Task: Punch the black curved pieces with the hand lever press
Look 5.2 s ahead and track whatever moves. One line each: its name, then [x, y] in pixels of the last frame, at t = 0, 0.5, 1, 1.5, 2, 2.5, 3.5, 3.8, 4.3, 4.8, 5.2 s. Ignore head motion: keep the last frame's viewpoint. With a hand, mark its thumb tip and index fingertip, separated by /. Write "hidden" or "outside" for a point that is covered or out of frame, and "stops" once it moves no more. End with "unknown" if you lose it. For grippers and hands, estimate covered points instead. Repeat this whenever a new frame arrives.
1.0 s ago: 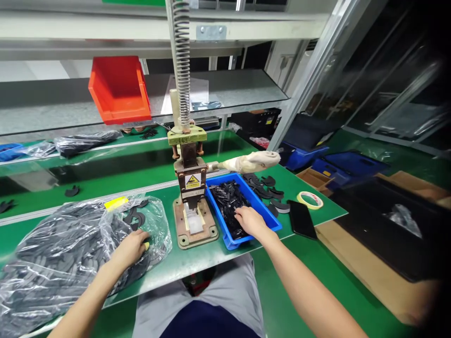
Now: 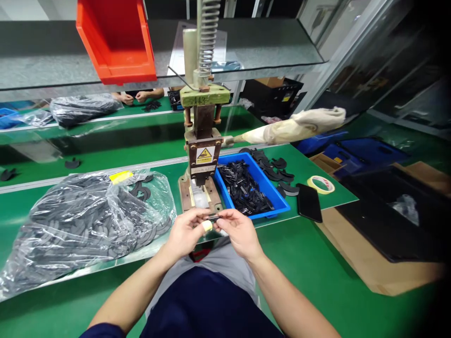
tape-wrapped press lever: [289, 129] [289, 129] [289, 129] [289, 129] [289, 129] [289, 129] [259, 173] [245, 179] stops
small black clip: [214, 217] [209, 221] [212, 225] [209, 223] [208, 228] [192, 190] [197, 191] [196, 191] hidden hidden hidden
black curved piece: hidden hidden hidden hidden hidden hidden hidden hidden hidden [146, 186] [159, 180]
left hand: [212, 222]/[214, 217] [206, 223]/[208, 219] [205, 227]/[209, 223] [209, 230]/[211, 226] [201, 229]/[207, 228] [189, 192]/[192, 193] [188, 196]/[197, 193] [189, 197]/[198, 194] [147, 194]/[142, 194] [151, 194]/[152, 194] [168, 186]/[167, 182]
right hand: [216, 219]/[218, 216] [213, 224]/[214, 222] [215, 228]/[216, 225] [212, 222]/[211, 223] [208, 224]/[207, 226] [230, 211]/[227, 217] [284, 205]/[260, 197] [252, 216]/[249, 216] stops

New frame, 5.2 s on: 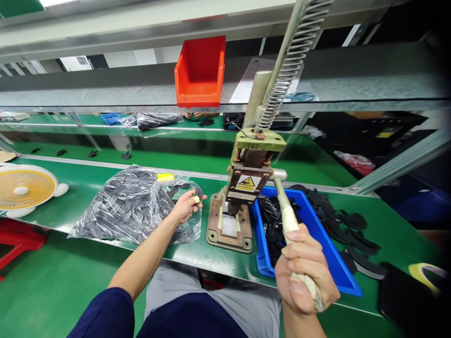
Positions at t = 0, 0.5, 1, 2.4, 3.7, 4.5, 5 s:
black curved piece: [197, 192] [198, 199] [218, 213] stops
black curved piece: hidden hidden hidden hidden [174, 204] [188, 198] [204, 202]
left hand: [202, 198]/[201, 193] [199, 196]/[202, 197] [221, 211]/[213, 208] [219, 215]/[217, 213] [170, 209]/[172, 205] [187, 198]/[185, 191] [202, 212]/[202, 205]
right hand: [290, 275]/[285, 271] [291, 275]/[287, 270] [292, 275]/[288, 271] [286, 277]/[290, 273] [288, 276]/[290, 278] [286, 272]/[288, 271] [286, 272]/[290, 272]

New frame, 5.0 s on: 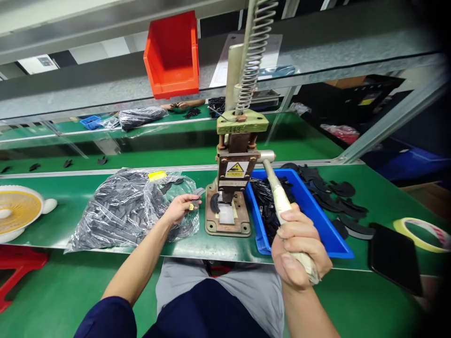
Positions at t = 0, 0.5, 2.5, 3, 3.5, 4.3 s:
tape-wrapped press lever: [282, 202] [282, 201] [283, 202] [282, 201] [282, 202] [349, 157]
black curved piece: [214, 203] [214, 203] [220, 207] [217, 206] [216, 206] [204, 220]
black curved piece: [198, 195] [213, 196] [220, 197] [218, 198] [218, 198] [202, 206]
left hand: [197, 206]/[197, 199] [217, 200]/[210, 196] [221, 202]/[218, 196] [221, 208]/[218, 200] [221, 207]/[220, 196] [209, 217]/[206, 207]
right hand: [281, 252]/[285, 252] [282, 252]/[285, 251] [280, 251]/[288, 255] [282, 252]/[286, 253] [286, 251]/[289, 257] [251, 213]/[263, 194]

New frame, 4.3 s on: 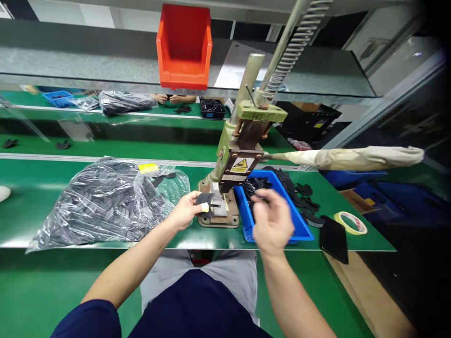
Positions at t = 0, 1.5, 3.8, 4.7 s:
black curved piece: [206, 210] [226, 235] hidden hidden
black curved piece: [204, 198] [224, 228] hidden hidden
left hand: [213, 207]/[206, 199] [219, 238]/[224, 239] [166, 161]/[164, 159] [240, 229]/[242, 227]
right hand: [254, 203]/[264, 187] [225, 221]/[222, 220] [259, 207]/[260, 209] [244, 231]/[244, 228]

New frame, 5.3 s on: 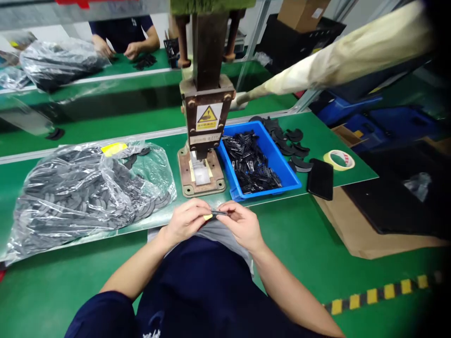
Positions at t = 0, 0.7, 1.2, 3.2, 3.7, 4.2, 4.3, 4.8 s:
tape-wrapped press lever: [335, 60] [335, 60] [335, 60] hidden hidden [255, 153] stops
small black clip: [218, 213] [212, 217] [209, 220] hidden hidden hidden hidden hidden
clear plastic bag of black pieces: [88, 192] [88, 192] [88, 192] [88, 192] [96, 195] [98, 193] [92, 192] [92, 192]
left hand: [208, 216]/[213, 216] [203, 225]/[208, 224] [199, 218]/[205, 219] [144, 188]/[138, 176] [95, 216]/[96, 189] [148, 187]/[151, 167] [151, 184]/[155, 167] [163, 177]/[164, 170]
right hand: [217, 216]/[218, 213] [211, 219]/[212, 215] [209, 213]/[208, 215] unknown

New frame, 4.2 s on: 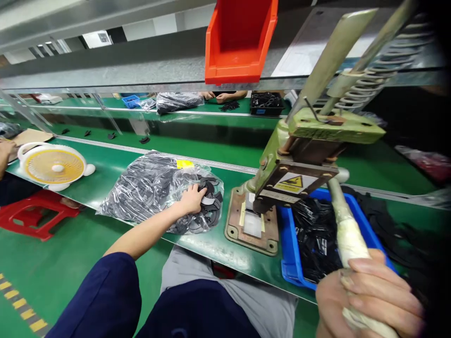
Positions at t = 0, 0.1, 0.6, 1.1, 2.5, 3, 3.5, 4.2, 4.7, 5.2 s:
black curved piece: hidden hidden [219, 200] [218, 201] [247, 205] [246, 208] [247, 210] [242, 209] stops
left hand: [197, 204]/[206, 189] [200, 203]/[210, 190] [214, 203]/[217, 197] [211, 196]/[218, 196] [252, 209]/[243, 204] [249, 211]/[242, 207] [247, 211]/[243, 206] [244, 210]/[240, 204] [211, 209]/[215, 205] [212, 200]/[212, 196]
right hand: [377, 333]/[350, 311] [375, 330]/[348, 310] [373, 329]/[348, 309] [368, 326]/[348, 308] [365, 321]/[348, 304] [373, 326]/[358, 313] unknown

